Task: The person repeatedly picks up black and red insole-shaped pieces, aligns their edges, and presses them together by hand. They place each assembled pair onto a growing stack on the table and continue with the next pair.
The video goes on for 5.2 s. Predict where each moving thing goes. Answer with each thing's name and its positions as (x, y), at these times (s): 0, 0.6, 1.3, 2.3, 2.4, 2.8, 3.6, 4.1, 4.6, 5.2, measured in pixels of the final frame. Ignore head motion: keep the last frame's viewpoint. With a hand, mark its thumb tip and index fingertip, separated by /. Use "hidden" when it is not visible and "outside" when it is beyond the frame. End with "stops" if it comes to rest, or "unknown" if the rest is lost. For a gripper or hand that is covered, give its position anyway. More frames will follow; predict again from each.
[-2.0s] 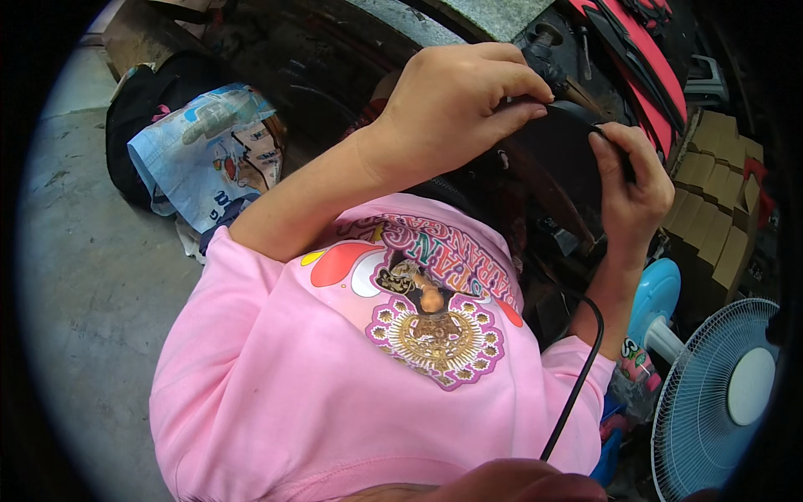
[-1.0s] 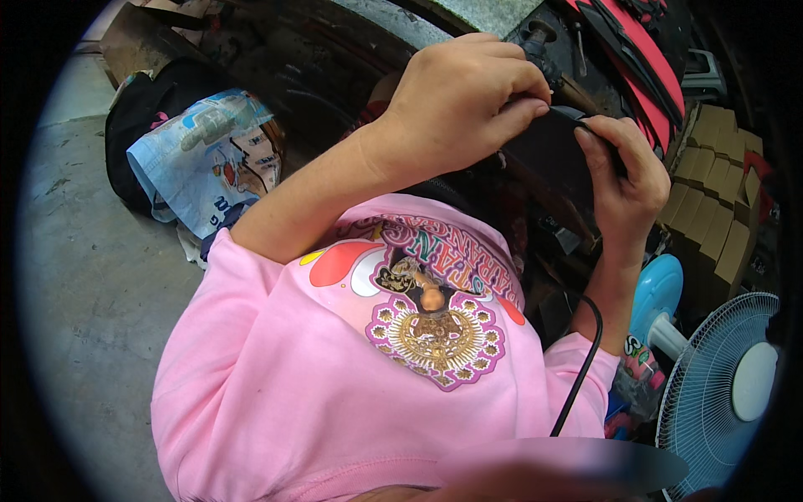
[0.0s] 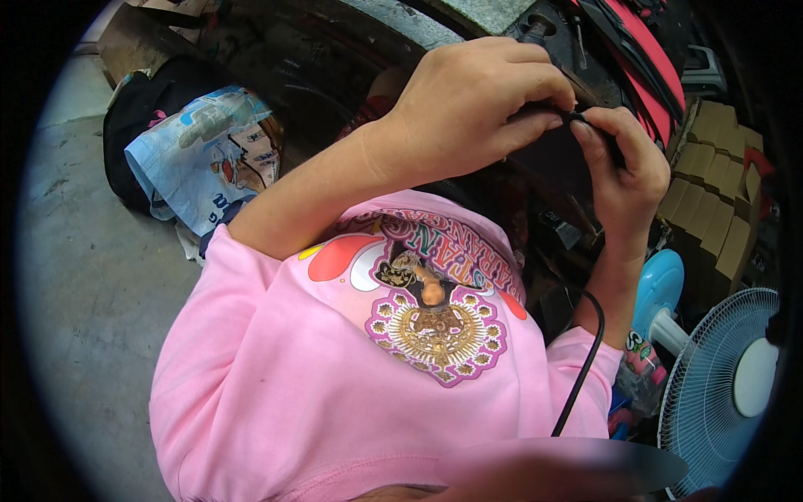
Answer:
black and red insole-shaped piece: (555, 153) (569, 136) (546, 150) (538, 25) (452, 50) (396, 66) (411, 53) (415, 53) (394, 72) (415, 15)
cobbler's hammer with wooden handle: (561, 73) (561, 73) (561, 73) (561, 73) (561, 73) outside (626, 13) (551, 36) (579, 9) (569, 76)
left hand: (546, 112)/(560, 95) (556, 115)/(560, 92) (554, 109)/(540, 93) (545, 52)/(539, 31) (480, 28)/(483, 1) (426, 26)/outside (438, 9)/outside (442, 10)/outside (427, 25)/(430, 3) outside
right hand: (570, 124)/(584, 118) (591, 113)/(600, 104) (561, 108)/(564, 103) (605, 81)/(608, 55) (576, 108)/(587, 70) (636, 45)/(636, 16) (638, 61)/(644, 26) (572, 66)/(569, 34) (600, 33)/(603, 0) (585, 102)/(593, 69)

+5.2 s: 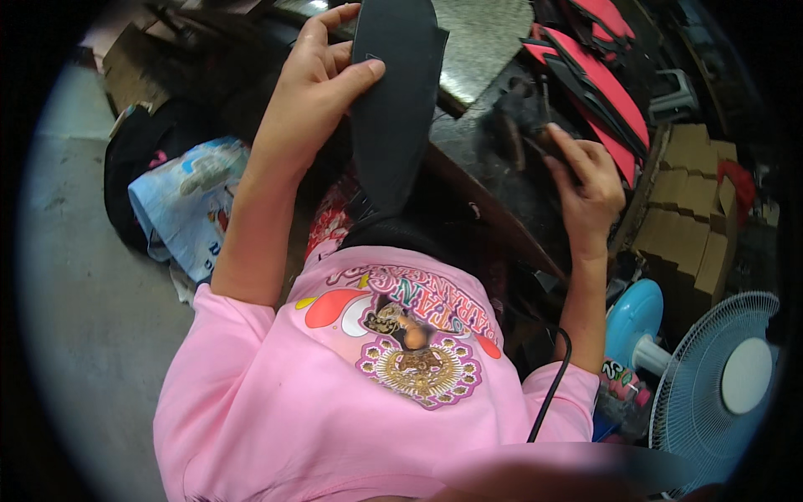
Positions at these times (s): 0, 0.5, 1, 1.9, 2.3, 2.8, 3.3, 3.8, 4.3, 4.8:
black and red insole-shaped piece: (395, 98) (641, 88) (588, 73) stops
black and red insole-shaped piece: hidden hidden hidden (589, 5) outside (541, 55) (518, 101) (523, 129) stops
left hand: (388, 65)/(372, 17) (508, 75)/(506, 28) (495, 71)/(478, 40) (498, 83)/(484, 52) (501, 75)/(488, 48) (465, 22)/outside (444, 86)/(442, 76) (476, 116)/(478, 103) (461, 110)/(458, 86) (463, 119)/(464, 97)
right hand: (550, 156)/(557, 124) (658, 134)/(665, 110) (582, 81)/(590, 58) outside outside (613, 97)/(611, 84) (577, 106)/(592, 82) (530, 123)/(558, 80) (542, 123)/(563, 114) (545, 123)/(566, 117)

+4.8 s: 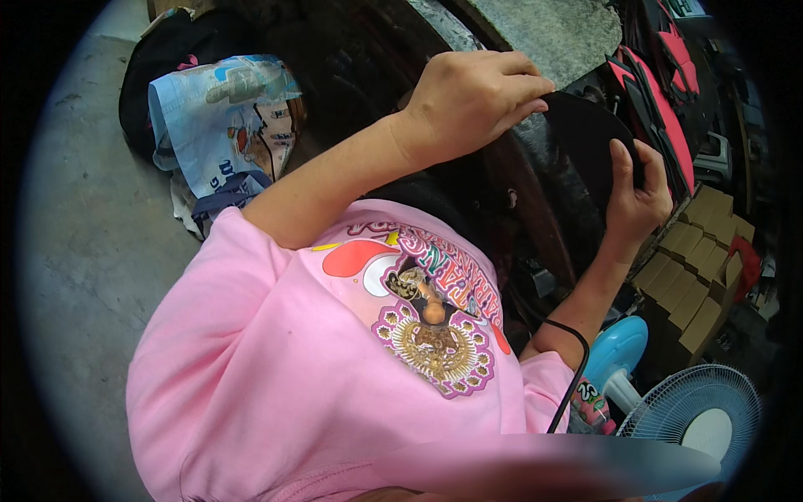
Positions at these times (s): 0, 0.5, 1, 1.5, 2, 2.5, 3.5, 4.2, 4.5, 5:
black and red insole-shaped piece: (587, 141) (589, 146) (588, 149) (593, 144) (586, 149) (583, 151) (579, 158) stops
left hand: (539, 107)/(548, 87) (539, 110)/(531, 97) (538, 110)/(531, 104) (548, 103)/(554, 88) (542, 109)/(541, 97) (548, 113)/(548, 101) (567, 124)/(569, 105) (574, 126)/(567, 114) (563, 125)/(567, 110) (561, 123)/(561, 111)
right hand: (608, 140)/(628, 142) (606, 142)/(627, 145) (606, 144)/(628, 145) (609, 143)/(629, 146) (600, 143)/(623, 145) (595, 142)/(620, 145) (589, 140)/(612, 141) (605, 143)/(616, 142) (606, 142)/(616, 143) (598, 142)/(610, 142)

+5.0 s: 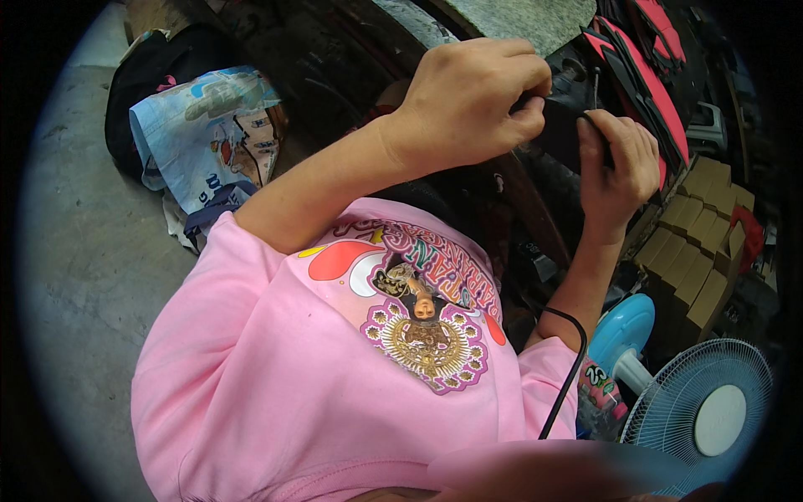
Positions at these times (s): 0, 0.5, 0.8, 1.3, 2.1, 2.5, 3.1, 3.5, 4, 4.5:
black and red insole-shaped piece: (560, 133) (561, 135) (562, 135) (563, 144) (546, 137) (562, 144) (566, 156) (567, 154) (576, 172) (584, 164)
left hand: (538, 101)/(537, 87) (546, 104)/(543, 90) (552, 106)/(550, 93) (555, 113)/(550, 101) (570, 108)/(563, 117) (569, 120)/(570, 105) (569, 121)/(571, 103) (560, 128)/(560, 109) (572, 98)/(570, 91) (559, 41)/(572, 61)
right hand: (581, 116)/(592, 115) (578, 116)/(589, 115) (579, 116)/(590, 115) (577, 118)/(588, 115) (576, 126)/(581, 118) (586, 121)/(597, 120) (585, 120)/(598, 117) (590, 135)/(601, 128) (597, 123)/(604, 126) (615, 110)/(624, 140)

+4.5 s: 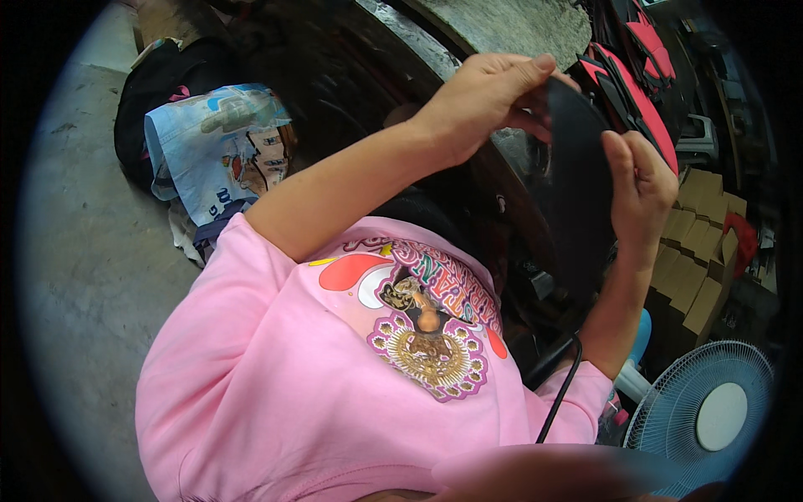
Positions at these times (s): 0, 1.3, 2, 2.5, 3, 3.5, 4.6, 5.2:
cobbler's hammer with wooden handle: hidden (655, 94) (631, 119) (657, 114) (610, 92) (579, 149) stops
black and red insole-shaped piece: (578, 182) (451, 99) (461, 92) (428, 111) (425, 121) (512, 95) (639, 97) (639, 97)
left hand: (556, 70)/(567, 88) (479, 54)/(489, 45) (478, 48)/(494, 43) (464, 62)/(475, 46) (462, 73)/(473, 49) (515, 84)/(529, 22) (537, 59)/(537, 43) (537, 57)/(536, 45)
right hand: (606, 131)/(615, 157) (640, 122)/(642, 95) (626, 160)/(635, 133) (638, 132)/(648, 102) (599, 118)/(605, 91) (577, 174)/(589, 145) (675, 83)/(677, 70) (657, 92)/(659, 60)

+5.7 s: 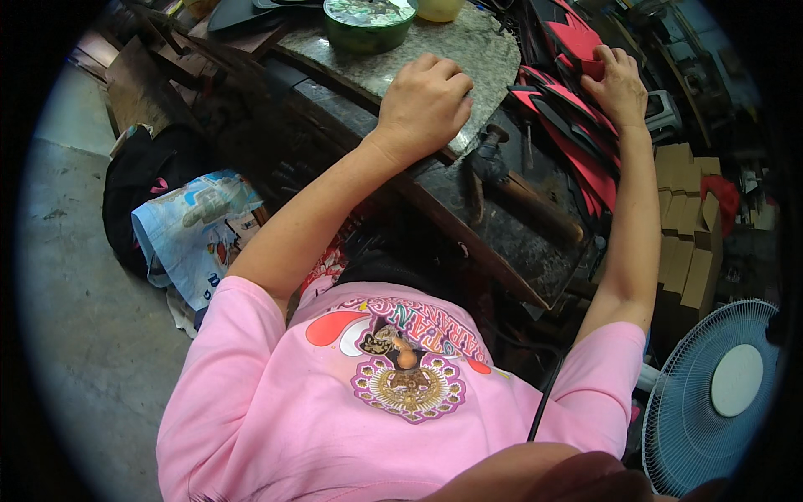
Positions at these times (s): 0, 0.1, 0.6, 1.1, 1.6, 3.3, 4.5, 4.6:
black and red insole-shaped piece: (585, 50) (585, 49) (610, 91) (647, 128) (527, 130) (541, 250) (563, 271) (561, 270)
left hand: (467, 99)/(464, 87) (467, 99)/(464, 86) (469, 99)/(468, 89) (470, 101)/(469, 89) (469, 131)/(493, 114) (522, 223)/(530, 207) (507, 231)/(504, 213) (505, 228)/(504, 211)
right hand: (587, 72)/(595, 50) (586, 71)/(591, 49) (596, 88)/(589, 69) (624, 107)/(595, 78) (524, 184)/(506, 162) (583, 317)/(560, 280) (581, 265)/(565, 246) (580, 267)/(564, 247)

